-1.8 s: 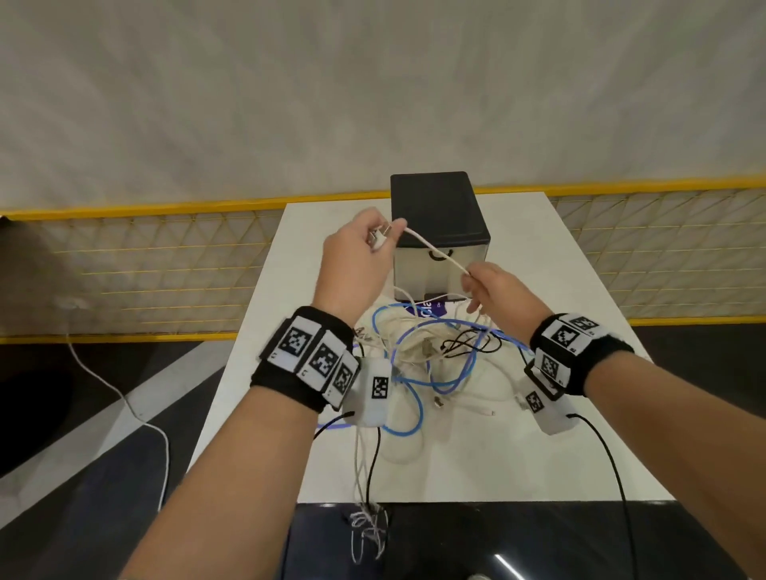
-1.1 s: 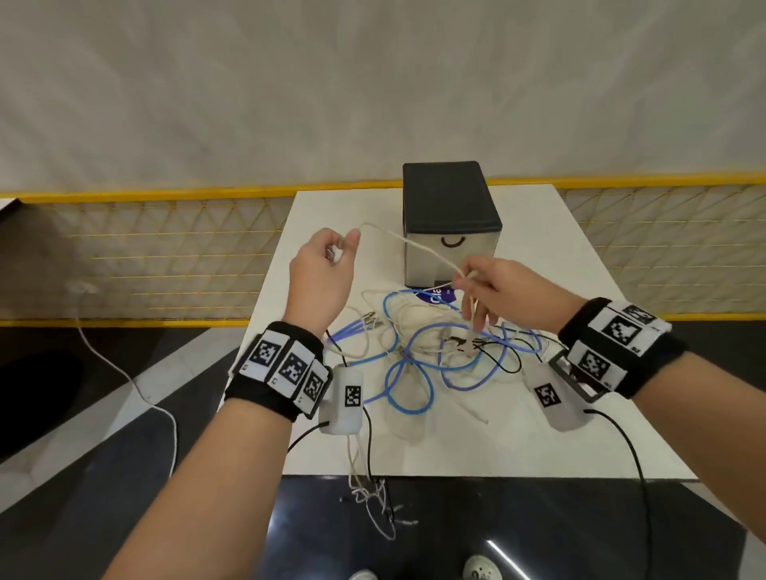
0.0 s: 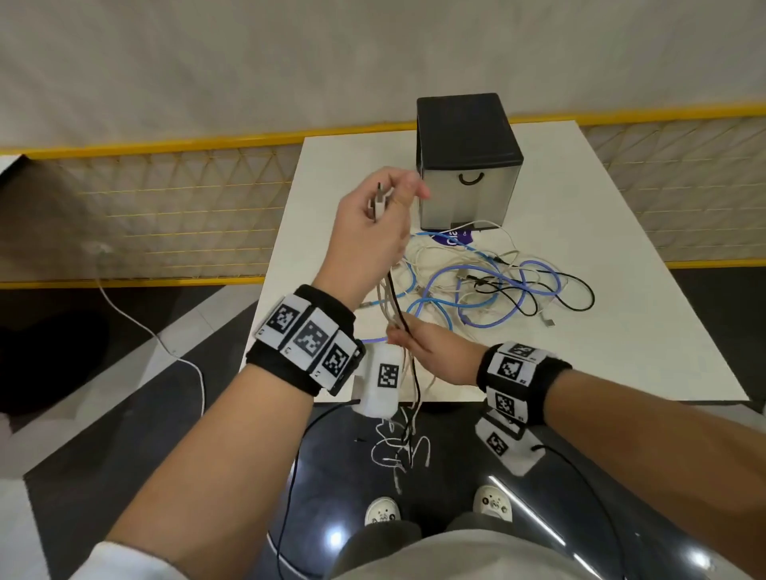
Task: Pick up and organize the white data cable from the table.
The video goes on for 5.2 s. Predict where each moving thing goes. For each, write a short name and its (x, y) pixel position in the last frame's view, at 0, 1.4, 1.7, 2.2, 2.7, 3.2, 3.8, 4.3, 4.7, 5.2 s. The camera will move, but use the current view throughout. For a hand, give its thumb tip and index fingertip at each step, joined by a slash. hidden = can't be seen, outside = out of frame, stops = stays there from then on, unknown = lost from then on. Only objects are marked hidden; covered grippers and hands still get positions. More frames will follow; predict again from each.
bundle of mostly white data cables: (390, 305) (398, 328) (405, 324) (417, 300) (388, 268) (398, 384) (382, 382) (407, 361) (398, 375) (396, 361)
white data cable: hidden (470, 292) (455, 238) (444, 248) (443, 225) (460, 211) (455, 218) (453, 183) (451, 183) (463, 158)
left hand: (409, 180)/(423, 201) (423, 210)/(421, 250) (440, 217)/(454, 229) (436, 180)/(446, 199) (399, 145)/(397, 172) (480, 208)/(467, 221) (450, 203)/(439, 166) (420, 123)/(415, 145) (467, 194)/(460, 208) (416, 158)/(397, 104)
right hand: (390, 331)/(389, 345) (460, 315)/(459, 312) (465, 234)/(469, 227) (446, 261)/(441, 289) (481, 230)/(493, 249) (469, 196)/(470, 216) (465, 218)/(461, 233) (475, 229)/(473, 245) (468, 201)/(460, 210) (485, 195)/(478, 213)

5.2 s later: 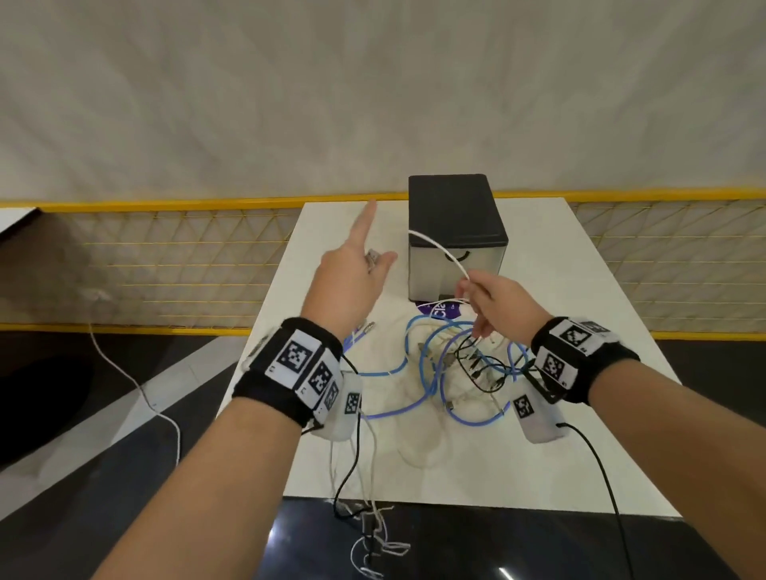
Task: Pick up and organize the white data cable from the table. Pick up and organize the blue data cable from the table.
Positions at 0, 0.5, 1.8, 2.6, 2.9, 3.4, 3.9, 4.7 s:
bundle of mostly white data cables: (359, 466) (353, 473) (337, 408) (315, 420) (332, 424) (354, 416) (380, 381) (363, 497)
white data cable: (440, 248) (423, 251) (337, 411) hidden hidden hidden hidden hidden
white data cable: hidden hidden hidden (449, 370) (450, 378) (434, 349) (407, 342) (446, 317)
left hand: (390, 249)/(373, 198) (384, 235)/(382, 251) (362, 302)/(378, 296) (334, 286)/(328, 335) (350, 299)/(343, 344) (381, 297)/(383, 318) (388, 250)/(383, 288) (453, 308)/(429, 332)
right hand: (465, 281)/(458, 298) (456, 289)/(454, 299) (346, 430)/(345, 434) (443, 423)/(445, 413) (448, 416)/(447, 406) (454, 357)/(444, 358) (418, 374)/(416, 400) (448, 304)/(451, 330)

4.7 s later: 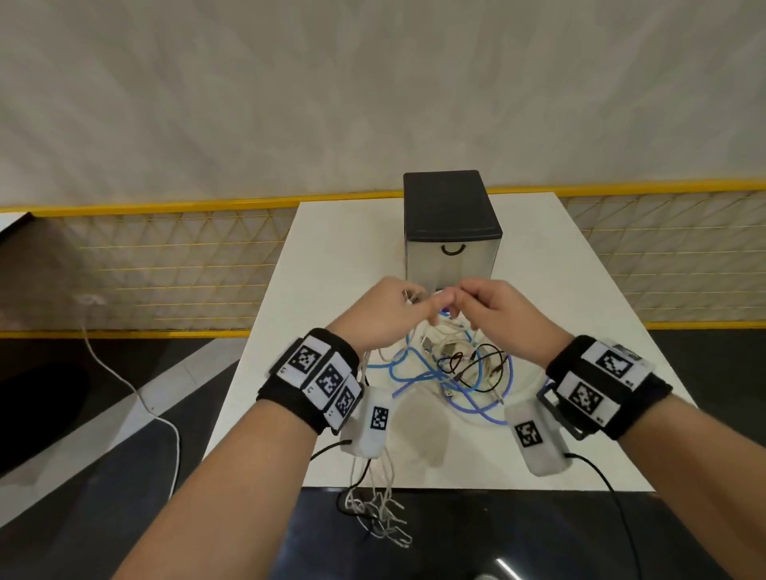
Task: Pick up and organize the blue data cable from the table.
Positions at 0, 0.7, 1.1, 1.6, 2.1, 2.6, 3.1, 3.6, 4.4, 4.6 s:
bundle of mostly white data cables: (371, 478) (359, 475) (359, 460) (362, 463) (357, 487) (372, 488) (370, 485) (378, 481) (341, 417) (338, 432)
white data cable: (445, 305) (434, 302) (406, 280) (422, 254) (405, 167) (394, 186) (428, 255) (427, 223) (400, 479) (449, 506)
left hand: (452, 295)/(430, 320) (438, 288)/(431, 304) (371, 233)/(367, 227) (396, 227)/(387, 251) (415, 252)/(348, 191) (428, 258)/(433, 267) (395, 238)/(403, 251) (439, 274)/(439, 278) (383, 278)/(390, 298) (399, 304)/(404, 327)
right hand: (448, 292)/(451, 317) (439, 292)/(441, 315) (452, 325)/(453, 346) (440, 310)/(436, 329) (436, 246)/(420, 263) (430, 244)/(406, 225) (462, 269)/(449, 284) (442, 241)/(427, 223) (428, 544)/(427, 524) (399, 451)/(421, 447)

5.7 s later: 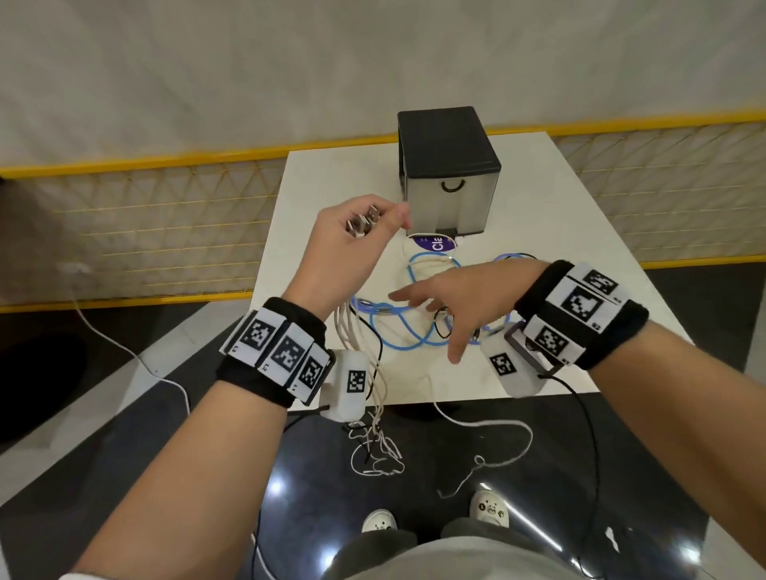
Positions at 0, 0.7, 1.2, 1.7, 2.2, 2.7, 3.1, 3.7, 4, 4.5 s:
bundle of mostly white data cables: (349, 335) (411, 347) (422, 323) (391, 319) (382, 324) (385, 326) (405, 316) (378, 263) (376, 283) (385, 393)
white data cable: (479, 422) (411, 352) hidden hidden hidden hidden hidden hidden hidden hidden
blue data cable: (407, 323) (407, 323) (407, 323) (407, 323) (407, 323) (421, 276) (441, 257) (427, 220) (455, 153) (476, 225)
left hand: (400, 203)/(408, 221) (396, 192)/(404, 234) (411, 191)/(416, 206) (385, 208)/(383, 248) (373, 219)/(363, 253) (401, 228)/(391, 244) (431, 212)/(435, 229) (402, 155)/(392, 167) (418, 180)/(417, 195) (453, 208)/(446, 220)
right hand: (446, 362)/(390, 295) (369, 287)/(393, 299) (387, 290)/(389, 241) (423, 302)/(406, 284) (433, 304)/(437, 292) (423, 274)/(431, 256) (428, 261)/(439, 228) (444, 236)/(452, 258) (453, 175)/(459, 203) (442, 206)/(441, 229)

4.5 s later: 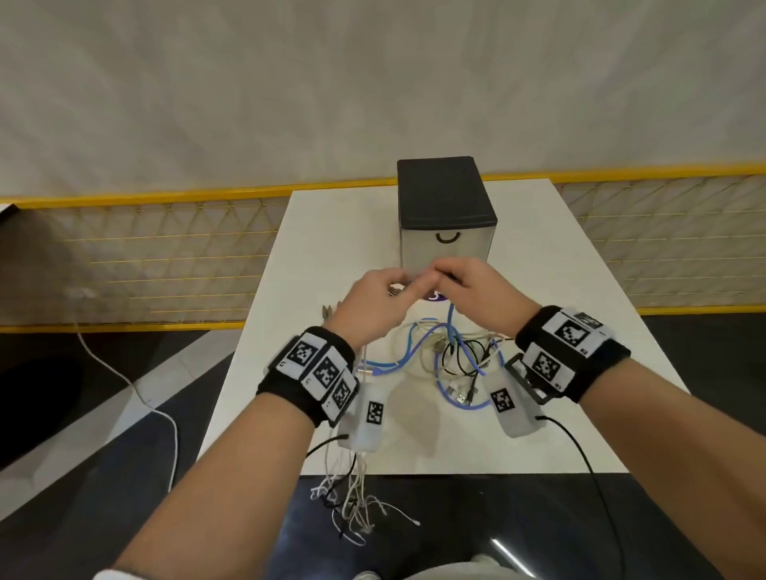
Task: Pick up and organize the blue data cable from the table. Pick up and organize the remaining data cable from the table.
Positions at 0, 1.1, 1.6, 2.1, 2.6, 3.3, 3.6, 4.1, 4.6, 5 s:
bundle of mostly white data cables: (353, 478) (355, 456) (351, 451) (332, 477) (332, 423) (390, 442) (395, 430) (398, 424) (407, 420) (409, 411)
blue data cable: (448, 313) (392, 227) (416, 228) (338, 381) hidden hidden hidden (380, 441) (408, 405) (407, 364)
left hand: (436, 276)/(430, 285) (383, 232)/(369, 206) (390, 217)/(384, 240) (399, 299)/(393, 309) (401, 315)/(393, 348) (397, 298)/(410, 317) (407, 300)/(405, 277) (435, 342)/(372, 264) (401, 269)/(399, 255) (445, 334)/(411, 260)
right hand: (426, 272)/(424, 295) (442, 286)/(442, 302) (447, 287)/(439, 301) (405, 398)/(406, 406) (381, 414)/(370, 365) (365, 371)/(372, 392) (370, 348)/(368, 359) (380, 398)/(374, 333) (378, 353)/(381, 356) (394, 357)/(389, 352)

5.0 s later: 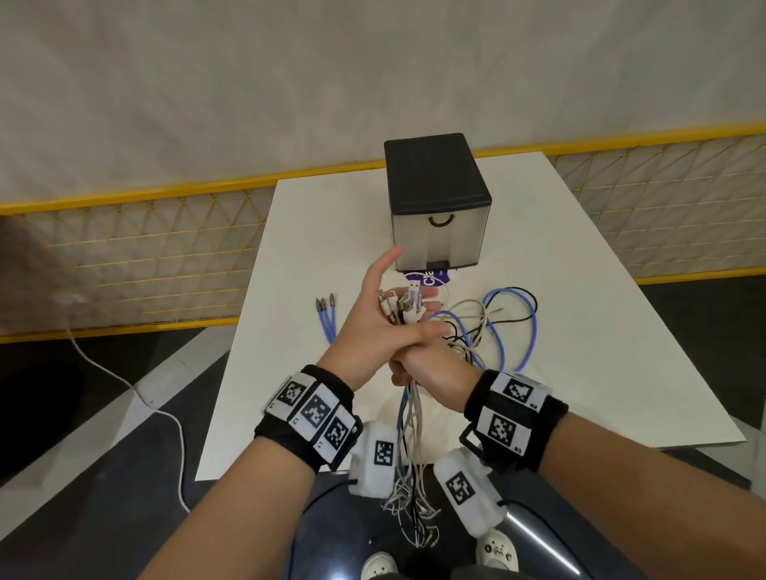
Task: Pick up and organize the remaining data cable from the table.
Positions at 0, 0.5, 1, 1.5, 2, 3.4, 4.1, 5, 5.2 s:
bundle of mostly white data cables: (412, 407) (373, 389) (362, 400) (384, 384) (381, 387) (352, 407) (373, 348) (326, 342) (353, 464)
blue data cable: (403, 407) (369, 357) (359, 373) (389, 366) (386, 372) hidden hidden hidden hidden
periwinkle blue multi-head cable: (503, 329) (503, 329) (479, 341) (460, 361) (466, 338) (493, 324) stops
off-white data cable: (467, 321) (467, 321) (467, 321) (467, 321) (467, 321) (403, 330) (403, 295) (403, 232) (416, 254)
left hand: (444, 326)/(405, 249) (368, 265)/(373, 287) (357, 282)/(359, 305) (405, 275)/(403, 281) (432, 296)/(425, 282) (345, 287)/(342, 297) (367, 215)/(368, 227) (335, 207)/(332, 220) (382, 241)/(351, 185)
right hand: (392, 351)/(387, 347) (436, 340)/(413, 333) (473, 351)/(466, 344) (439, 313)/(440, 313) (454, 288)/(443, 273) (412, 356)/(415, 351) (430, 329)/(434, 350) (457, 265)/(457, 287) (443, 262)/(439, 278)

